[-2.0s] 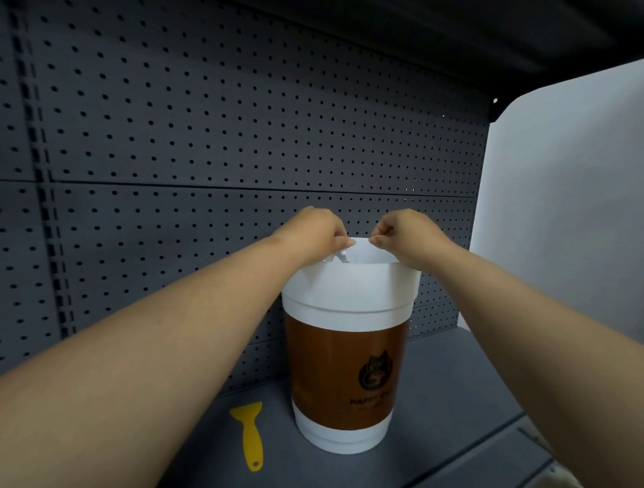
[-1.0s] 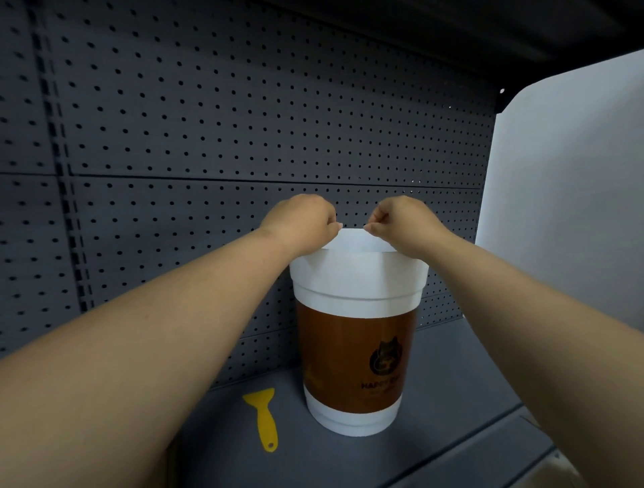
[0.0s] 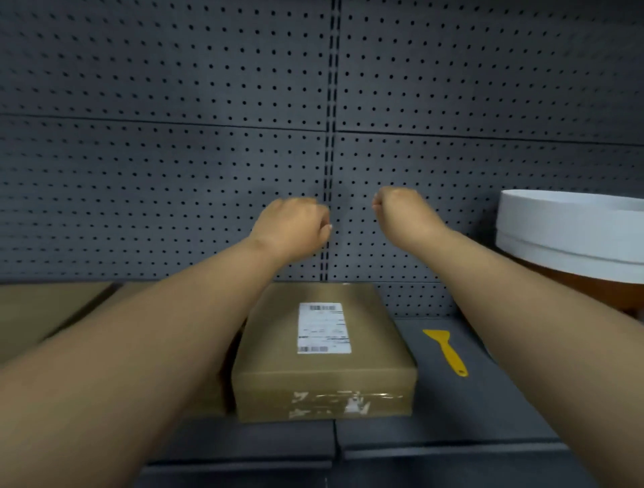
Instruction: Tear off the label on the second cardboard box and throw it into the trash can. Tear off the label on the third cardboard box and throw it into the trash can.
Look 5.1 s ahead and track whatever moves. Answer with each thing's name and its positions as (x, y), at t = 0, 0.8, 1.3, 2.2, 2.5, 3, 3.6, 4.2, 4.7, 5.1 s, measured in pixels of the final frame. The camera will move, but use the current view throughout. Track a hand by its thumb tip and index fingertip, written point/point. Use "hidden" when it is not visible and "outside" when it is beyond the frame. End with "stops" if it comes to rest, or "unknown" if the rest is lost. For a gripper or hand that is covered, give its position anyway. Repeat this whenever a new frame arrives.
left hand: (331, 218)/(323, 223) (212, 303)/(212, 309) (275, 310)/(272, 318) (282, 321)/(276, 329) (283, 320)/(279, 324) (284, 320)/(279, 324) (284, 320)/(280, 322) (283, 320)/(280, 323) stops
right hand: (391, 210)/(384, 213) (255, 301)/(262, 303) (352, 300)/(347, 308) (354, 298)/(343, 306) (353, 298)/(341, 306) (345, 298)/(349, 304) (345, 297)/(340, 304) (333, 295)/(332, 301) (323, 287)/(331, 262) (296, 302)/(297, 300)

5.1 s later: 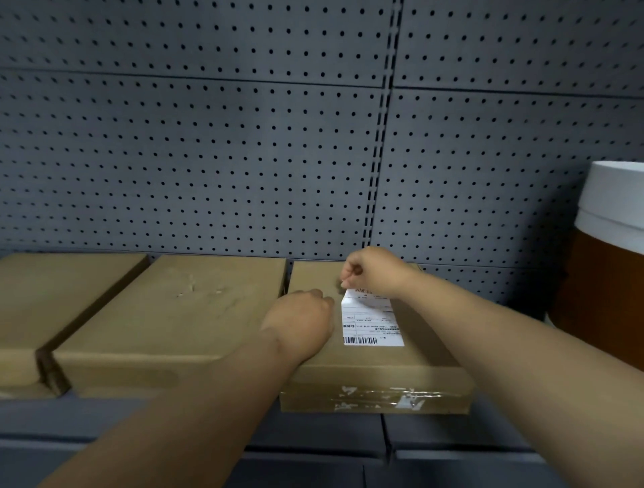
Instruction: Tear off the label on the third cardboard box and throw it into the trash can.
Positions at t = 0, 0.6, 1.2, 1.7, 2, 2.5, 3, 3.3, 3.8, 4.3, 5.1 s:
white barcode shipping label: (370, 319) (371, 325) (373, 324) (373, 324) (373, 324) (372, 332) (374, 334) (378, 318) (369, 265) (345, 265) hidden
small torn white label piece: hidden hidden (401, 232) (344, 259) (320, 262) hidden hidden hidden (322, 292) hidden hidden
left hand: (323, 304)/(320, 306) (326, 304)/(321, 307) (326, 303)/(321, 305) (339, 257)/(332, 241) (301, 251)/(316, 249) (311, 284)/(313, 281) (330, 309)/(325, 306) (329, 310)/(323, 312) (350, 295)/(323, 268) (325, 263)/(338, 232) (315, 270)/(303, 273)
right hand: (340, 284)/(341, 281) (345, 286)/(343, 291) (419, 208)/(409, 210) (351, 238)/(349, 239) (381, 236)/(374, 238) (352, 300)/(335, 292) (347, 319)/(345, 314) (364, 303)/(366, 303) (381, 238)/(374, 243) (356, 257)/(342, 251) (359, 319)/(358, 322)

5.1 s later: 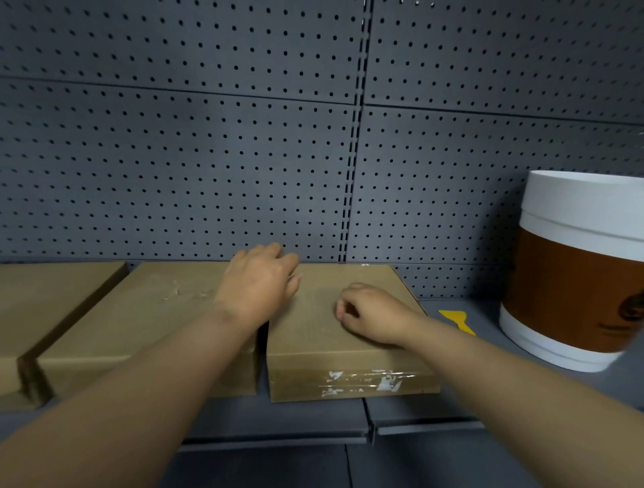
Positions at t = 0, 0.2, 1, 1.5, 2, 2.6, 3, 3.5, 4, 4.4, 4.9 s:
left hand: (299, 268)/(288, 272) (297, 270)/(287, 272) (291, 288)/(287, 281) (294, 274)/(291, 269) (284, 299)/(281, 292) (287, 283)/(284, 277) (289, 286)/(286, 280) (299, 287)/(293, 275) (314, 290)/(308, 278) (311, 284)/(305, 272) (292, 278)/(289, 268)
right hand: (340, 313)/(339, 316) (352, 295)/(351, 298) (331, 299)/(331, 301) (331, 298)/(332, 302) (319, 296)/(318, 298) (336, 287)/(339, 292) (313, 316)/(312, 318) (328, 333)/(326, 337) (327, 331)/(326, 334) (347, 311)/(345, 311) (353, 281)/(350, 285)

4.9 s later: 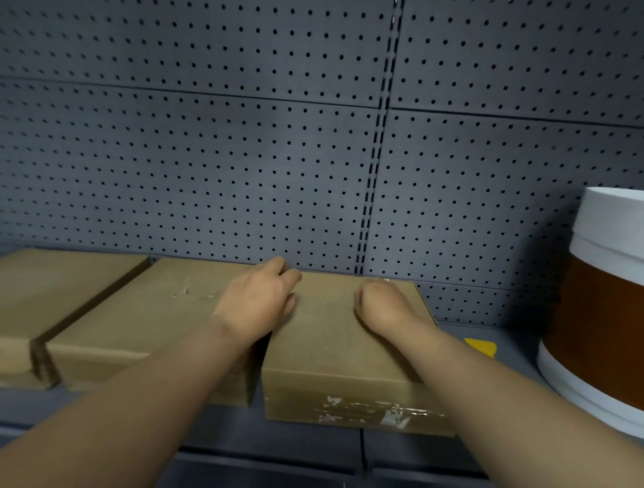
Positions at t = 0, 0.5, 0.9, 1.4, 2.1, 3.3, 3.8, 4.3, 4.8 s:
left hand: (295, 288)/(294, 277) (279, 287)/(281, 277) (286, 290)/(288, 276) (297, 291)/(302, 277) (304, 282)/(308, 265) outside outside outside outside
right hand: (365, 296)/(363, 301) (366, 291)/(358, 299) (351, 312)/(351, 317) (369, 337)/(369, 343) (422, 313)/(423, 324) outside outside outside outside

